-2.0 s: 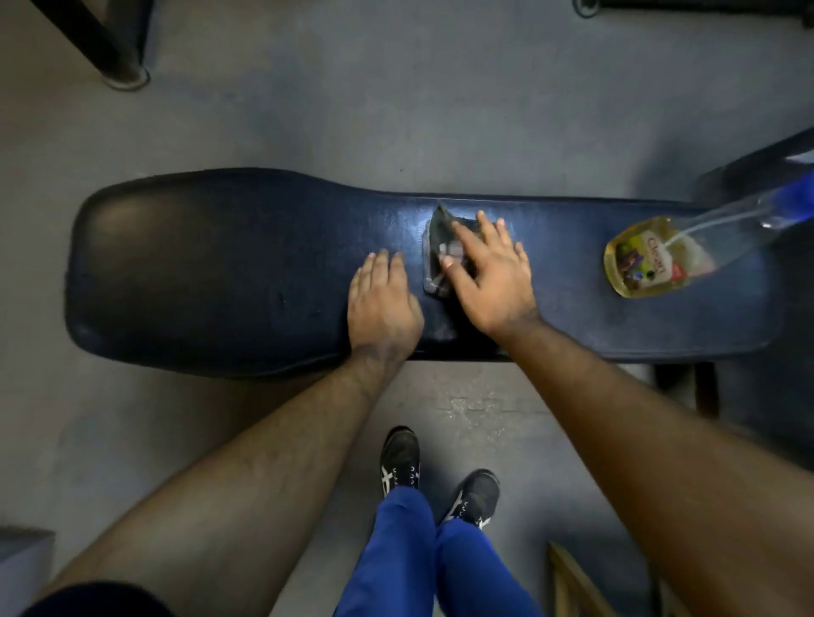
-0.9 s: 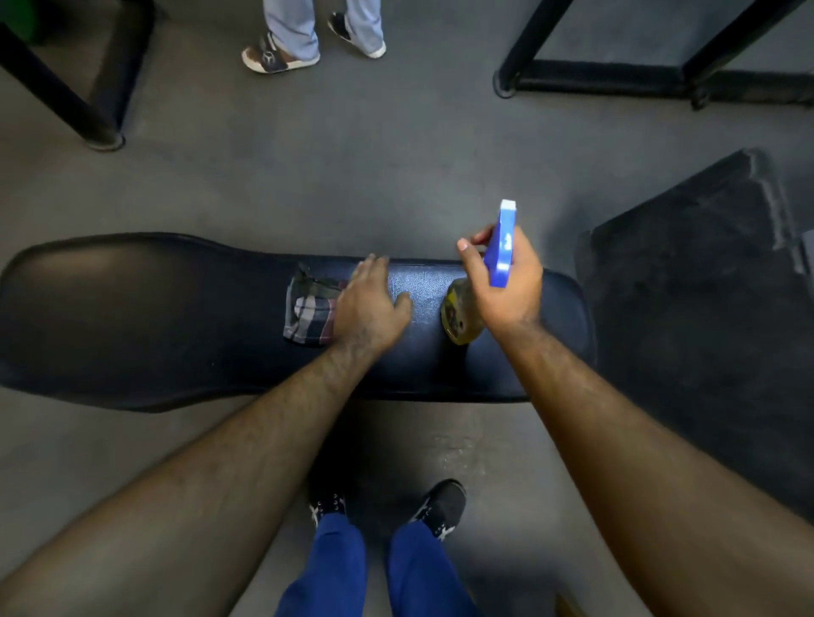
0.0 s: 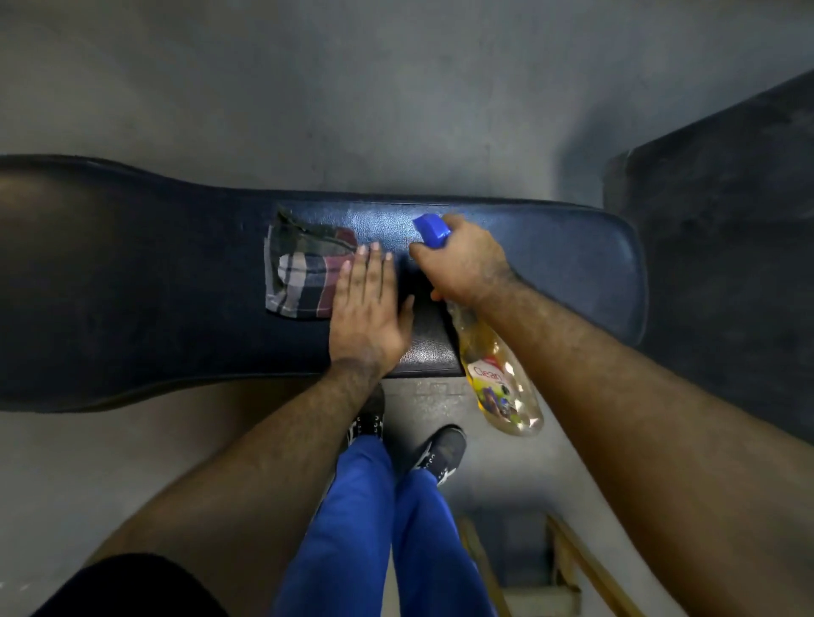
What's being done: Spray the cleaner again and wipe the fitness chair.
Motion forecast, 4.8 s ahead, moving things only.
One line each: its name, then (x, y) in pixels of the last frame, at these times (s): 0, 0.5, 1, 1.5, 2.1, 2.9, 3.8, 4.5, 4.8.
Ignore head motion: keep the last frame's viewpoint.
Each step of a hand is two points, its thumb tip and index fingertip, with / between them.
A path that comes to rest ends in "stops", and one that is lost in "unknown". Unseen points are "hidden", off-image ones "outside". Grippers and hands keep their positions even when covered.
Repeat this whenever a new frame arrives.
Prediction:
clear spray bottle with blue trigger head: (481, 341) (522, 364) (579, 377) (644, 390) (656, 449) (566, 441) (476, 453) (436, 466) (427, 503)
left hand: (405, 294)/(381, 257) (460, 297)/(445, 257) (498, 300)/(476, 259) (568, 308)/(544, 264) (566, 306)/(546, 264) (455, 299)/(427, 263) (399, 334)/(387, 294) (348, 330)/(334, 287) (340, 338)/(322, 294)
right hand: (408, 240)/(426, 245) (466, 262)/(482, 264) (547, 273)/(554, 274) (629, 285)/(626, 295) (647, 343)/(642, 352) (557, 335)/(565, 351) (447, 356)/(465, 370) (388, 365)/(406, 369) (386, 380)/(397, 391)

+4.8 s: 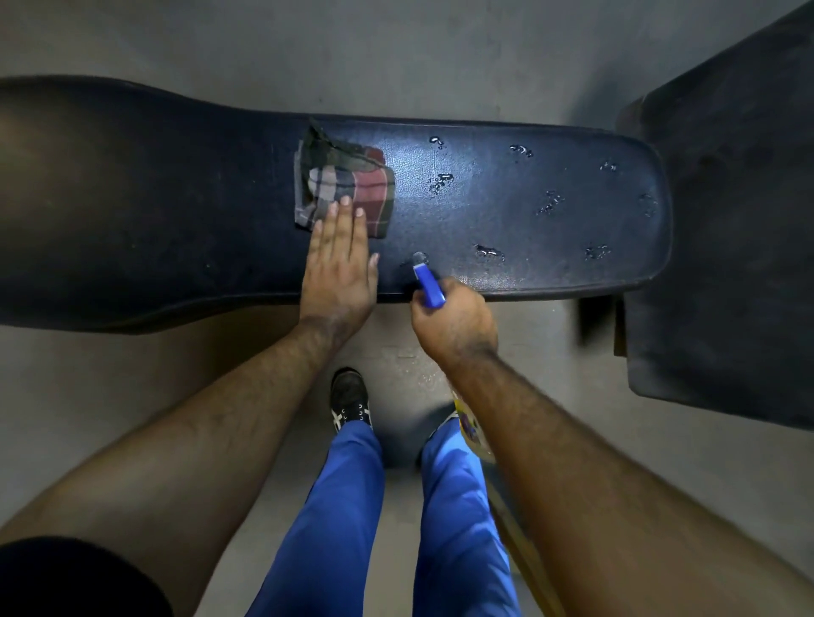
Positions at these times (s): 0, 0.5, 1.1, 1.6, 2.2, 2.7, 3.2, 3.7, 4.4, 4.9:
clear spray bottle with blue trigger head: (466, 410) (405, 310) (220, 141) (224, 153) (205, 175) stops
folded plaid rag: (343, 186) (343, 186) (343, 186) (343, 186) (339, 185) (338, 182) (342, 148) (370, 173) (400, 251) (445, 223)
left hand: (371, 256)/(353, 212) (370, 328)/(373, 268) (248, 203)/(229, 168) (247, 214)/(228, 166) (273, 259)/(251, 262) (356, 263)/(319, 233) (346, 257)/(312, 232) (345, 254)/(310, 225) (332, 261)/(318, 226) (359, 201)/(352, 166)
right hand: (421, 291)/(431, 303) (349, 219)/(366, 220) (72, 86)/(128, 48) (172, 153)/(136, 21) (339, 232)/(318, 182) (350, 196)/(341, 169) (323, 174)/(318, 141) (350, 197)/(344, 162) (384, 280)/(376, 241) (415, 244)/(427, 205)

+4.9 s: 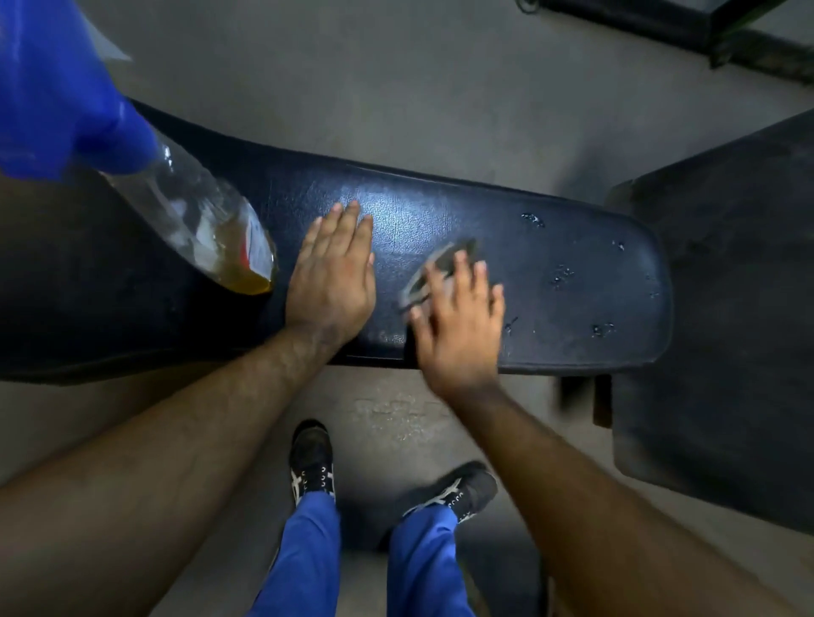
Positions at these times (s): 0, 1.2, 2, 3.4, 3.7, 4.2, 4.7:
folded plaid rag: (444, 280) (514, 213) (522, 317) (594, 268) (626, 298) (622, 306) (650, 238)
left hand: (363, 253)/(359, 214) (383, 256)/(375, 216) (479, 241)/(469, 209) (505, 284)/(496, 246) (526, 282)/(527, 247) (569, 256)/(559, 218) (568, 256)/(558, 218)
right hand: (420, 305)/(435, 264) (484, 227)/(510, 199) (499, 349)/(504, 303) (564, 288)/(586, 259) (596, 321)/(612, 287) (612, 332)/(611, 292) (638, 246)/(637, 219)

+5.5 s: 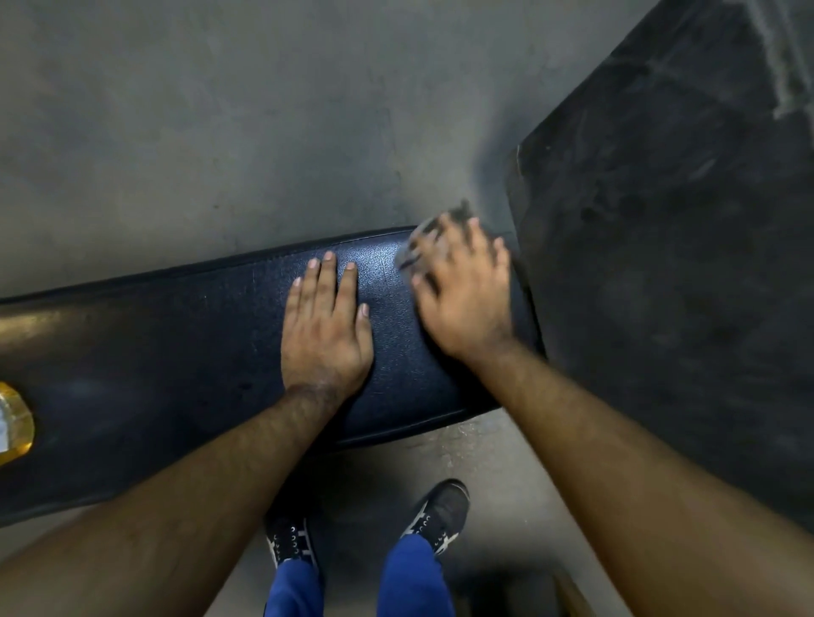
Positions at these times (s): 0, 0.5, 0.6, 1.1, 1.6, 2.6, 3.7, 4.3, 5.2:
clear spray bottle with blue trigger head: (13, 422) (13, 422) (13, 422) (13, 422) (13, 422) (13, 422) (13, 422) (13, 422) outside
folded plaid rag: (438, 242) (473, 285) (439, 319) (417, 344) (288, 323) (270, 368) (109, 319) (100, 422) (1, 351)
left hand: (359, 306)/(343, 263) (358, 307)/(344, 266) (358, 306)/(344, 264) (266, 347)/(263, 309) (215, 363)/(201, 319) (144, 402)/(124, 359) (103, 419)/(87, 377) outside outside
right hand: (420, 277)/(425, 235) (453, 316)/(465, 273) (415, 360)/(422, 311) (395, 383)/(405, 336) (271, 365)/(266, 320) (253, 417)/(265, 361) (100, 365)/(96, 325) (101, 487)/(82, 435) outside

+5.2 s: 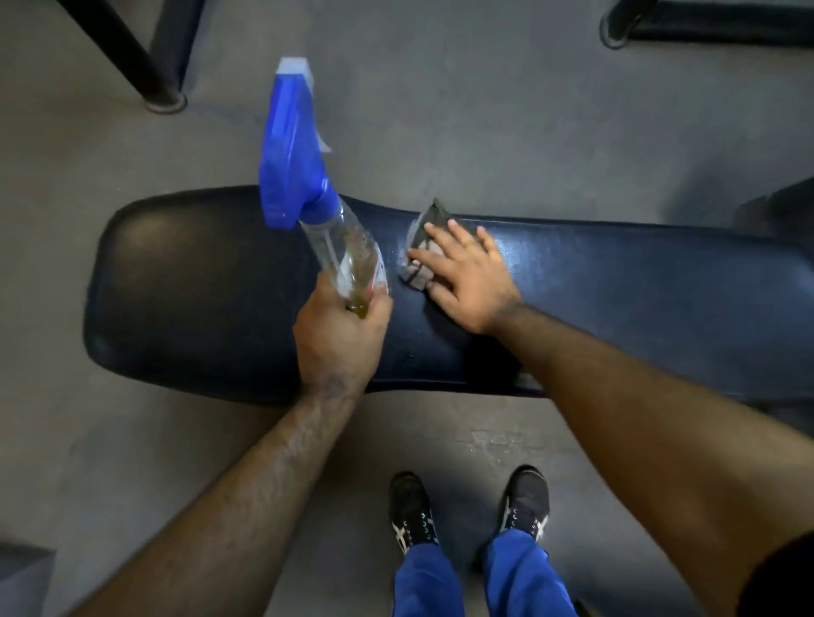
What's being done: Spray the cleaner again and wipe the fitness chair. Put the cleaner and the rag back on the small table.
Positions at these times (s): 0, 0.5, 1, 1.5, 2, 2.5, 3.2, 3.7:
clear spray bottle with blue trigger head: (336, 235) (318, 247) (347, 277) (474, 340) outside hidden outside outside
folded plaid rag: (438, 248) (418, 311) (444, 347) (599, 482) outside hidden outside outside
left hand: (380, 282)/(355, 270) (358, 285)/(332, 272) (376, 325)/(352, 313) (497, 444)/(455, 415) outside unknown
right hand: (430, 281)/(416, 247) (396, 361)/(396, 311) (454, 389)/(418, 350) (609, 495)/(576, 459) outside unknown

